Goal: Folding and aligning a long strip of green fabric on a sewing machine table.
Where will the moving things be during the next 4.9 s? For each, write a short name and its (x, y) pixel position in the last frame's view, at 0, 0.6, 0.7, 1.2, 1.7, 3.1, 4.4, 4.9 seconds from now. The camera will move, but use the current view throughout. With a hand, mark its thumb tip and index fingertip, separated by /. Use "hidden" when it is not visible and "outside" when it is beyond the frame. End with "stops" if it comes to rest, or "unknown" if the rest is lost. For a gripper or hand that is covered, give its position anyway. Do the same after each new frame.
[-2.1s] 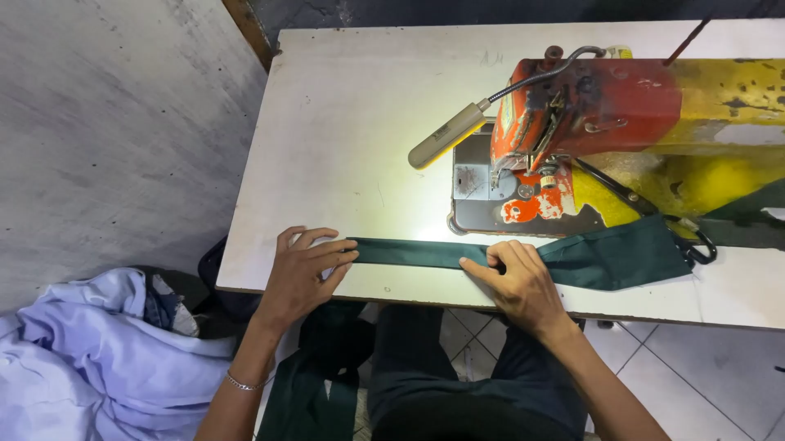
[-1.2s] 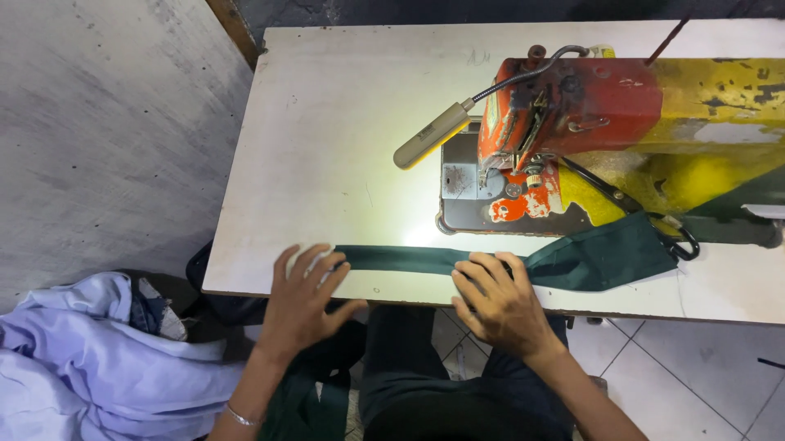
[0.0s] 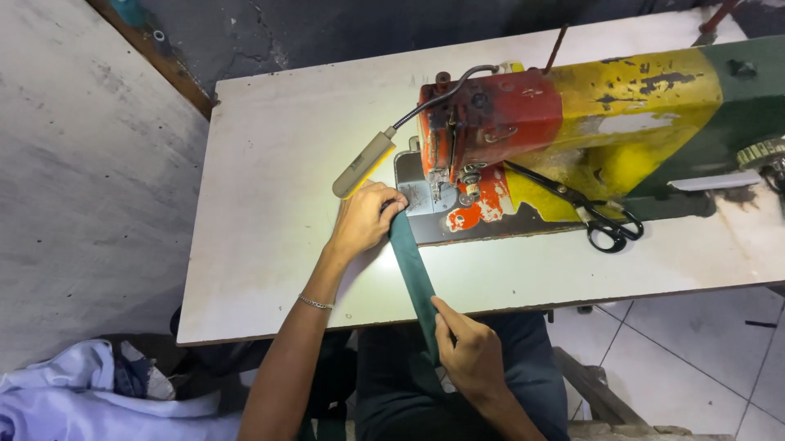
long green fabric strip: (421, 288) (420, 289) (421, 287) (421, 283) (418, 274) (431, 266) (436, 279) (438, 279)
left hand: (400, 201)/(404, 206) (395, 202)/(400, 209) (397, 201)/(402, 208) (410, 200)/(410, 200) (410, 206)/(409, 196) (439, 279)/(431, 235) (439, 251)/(433, 210) (444, 253)/(434, 208)
right hand: (440, 320)/(433, 296) (443, 320)/(435, 294) (441, 320)/(435, 293) (429, 296)/(439, 301) (421, 295)/(416, 258) (451, 219)/(451, 199) (471, 187)/(475, 191) (483, 199)/(485, 184)

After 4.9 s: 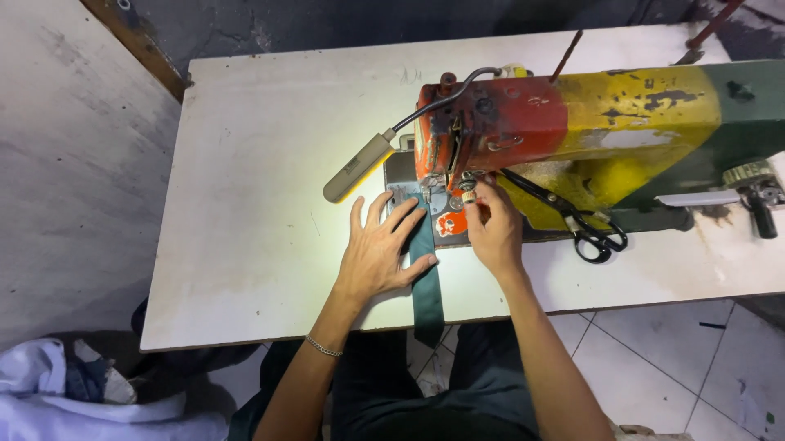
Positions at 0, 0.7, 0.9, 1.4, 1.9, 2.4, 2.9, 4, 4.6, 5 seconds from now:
long green fabric strip: (426, 284) (426, 285) (426, 285) (425, 280) (427, 298) (427, 300) (428, 302) (431, 300) (429, 288) (426, 290)
left hand: (433, 258)/(423, 212) (435, 262)/(423, 212) (436, 262)/(423, 213) (424, 374)/(397, 352) (454, 379)/(438, 354) (456, 379)/(446, 363) (466, 381)/(449, 381) (460, 382)/(435, 402) (433, 258)/(420, 222) (428, 260)/(425, 219)
right hand: (473, 204)/(475, 188) (492, 219)/(483, 210) (489, 220)/(480, 213) (490, 222)/(479, 216) (489, 223)/(479, 216) (482, 229)/(474, 222) (444, 269)/(428, 258) (451, 279)/(436, 267) (449, 283)/(432, 275) (449, 286)/(428, 274)

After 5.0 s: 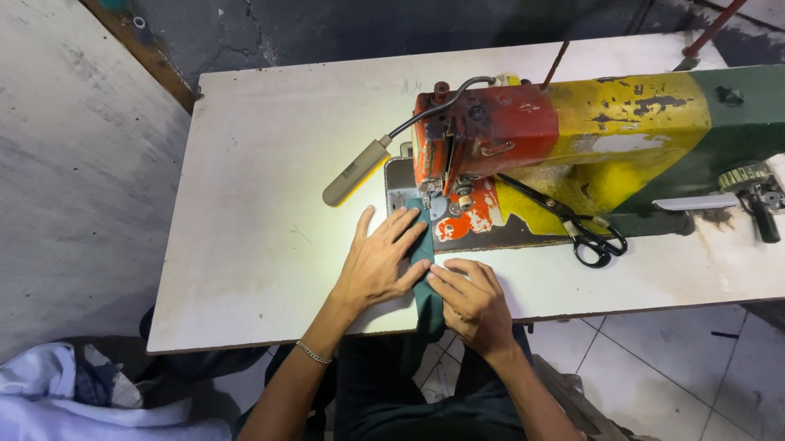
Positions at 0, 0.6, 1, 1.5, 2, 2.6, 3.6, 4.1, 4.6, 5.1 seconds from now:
long green fabric strip: (427, 294) (428, 292) (430, 288) (427, 277) (427, 294) (427, 300) (423, 293) stops
left hand: (428, 265)/(425, 225) (428, 267)/(429, 225) (424, 261)/(432, 222) (416, 250)/(433, 223) (397, 314)/(402, 314) (446, 361)/(421, 350) (448, 361)/(406, 339) (455, 369)/(414, 347) (448, 368)/(414, 353) (452, 371)/(412, 359)
right hand: (450, 290)/(428, 279) (451, 287)/(429, 281) (449, 276)/(431, 271) (446, 266)/(428, 260) (471, 376)/(439, 359) (497, 381)/(473, 366) (441, 251)/(424, 239) (433, 242)/(423, 244) (435, 244)/(423, 244) (434, 266)/(420, 266)

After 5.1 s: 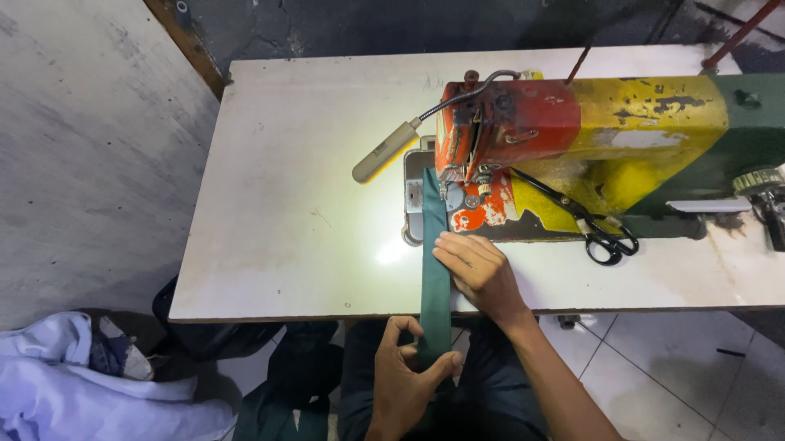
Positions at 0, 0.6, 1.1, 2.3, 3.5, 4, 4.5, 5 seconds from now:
long green fabric strip: (435, 276) (433, 274) (434, 276) (434, 263) (436, 249) (437, 234) stops
left hand: (463, 352)/(423, 339) (461, 352)/(420, 340) (463, 354)/(423, 344) (426, 280)/(420, 262) (445, 267)/(434, 213) (441, 251)/(435, 201) (430, 176)/(439, 167) (442, 177)/(436, 177)
right hand: (449, 254)/(435, 252) (446, 290)/(440, 282) (449, 306)/(441, 302) (448, 313)/(438, 310) (453, 308)/(442, 304) (449, 293)/(439, 286) (451, 279)/(439, 275) (454, 288)/(441, 275)

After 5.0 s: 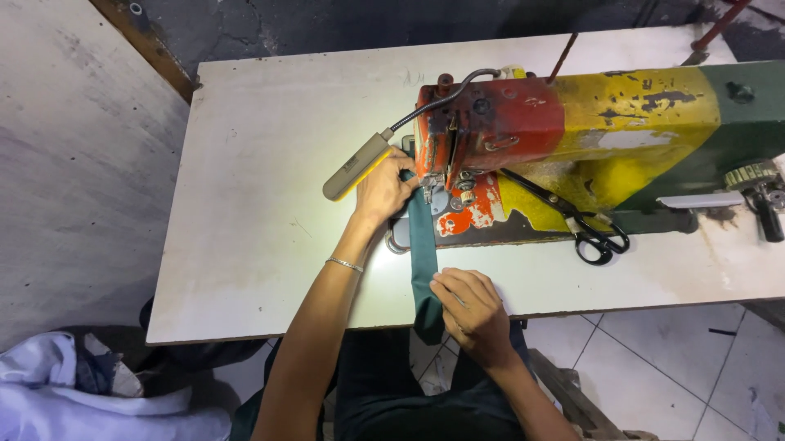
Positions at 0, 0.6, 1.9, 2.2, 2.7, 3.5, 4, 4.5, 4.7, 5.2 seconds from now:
long green fabric strip: (422, 239) (420, 233) (422, 267) (419, 268) (420, 267) (417, 271) (419, 261) stops
left hand: (426, 179)/(420, 179) (416, 164)/(416, 158) (430, 348)/(400, 345) (435, 356)/(400, 339) (442, 363)/(407, 329) (440, 362)/(402, 342) (445, 364)/(408, 352) stops
right hand: (443, 296)/(428, 284) (436, 272)/(425, 270) (447, 416)/(429, 392) (441, 405)/(428, 402) (435, 409)/(450, 395) (463, 319)/(466, 313) (437, 314)/(422, 300) (437, 319)/(429, 320) (438, 321)/(430, 319) (435, 326)/(432, 320)

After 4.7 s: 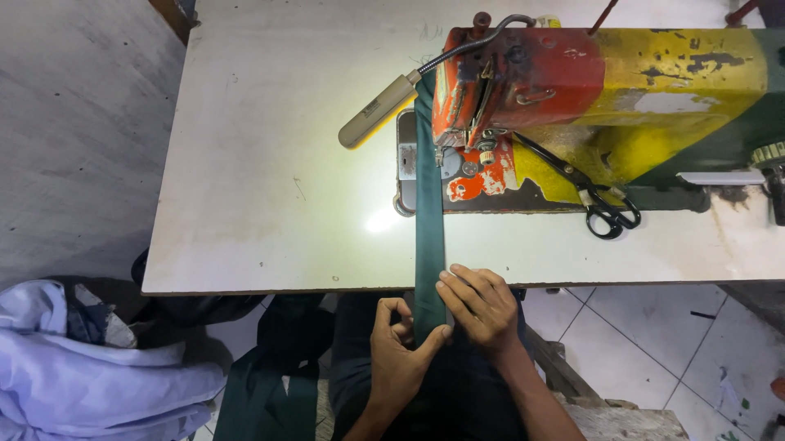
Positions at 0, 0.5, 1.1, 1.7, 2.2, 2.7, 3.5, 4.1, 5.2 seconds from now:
long green fabric strip: (429, 220) (429, 221) (430, 212) (428, 207) (431, 207) (430, 200) (427, 165) (428, 159) (428, 172)
left hand: (450, 329)/(411, 322) (449, 326)/(413, 317) (425, 279)/(412, 274) (411, 139)/(428, 130) (438, 134)/(431, 131) (422, 125)/(433, 108) (434, 79)/(431, 72) (399, 220)/(397, 203) (431, 234)/(431, 206)
right hand: (446, 286)/(438, 284) (443, 291)/(439, 285) (444, 288)/(438, 290) (438, 289)/(436, 289) (448, 288)/(443, 289) (450, 279)/(444, 283) (452, 222)/(438, 222) (463, 247)/(434, 208) (446, 294)/(440, 287)

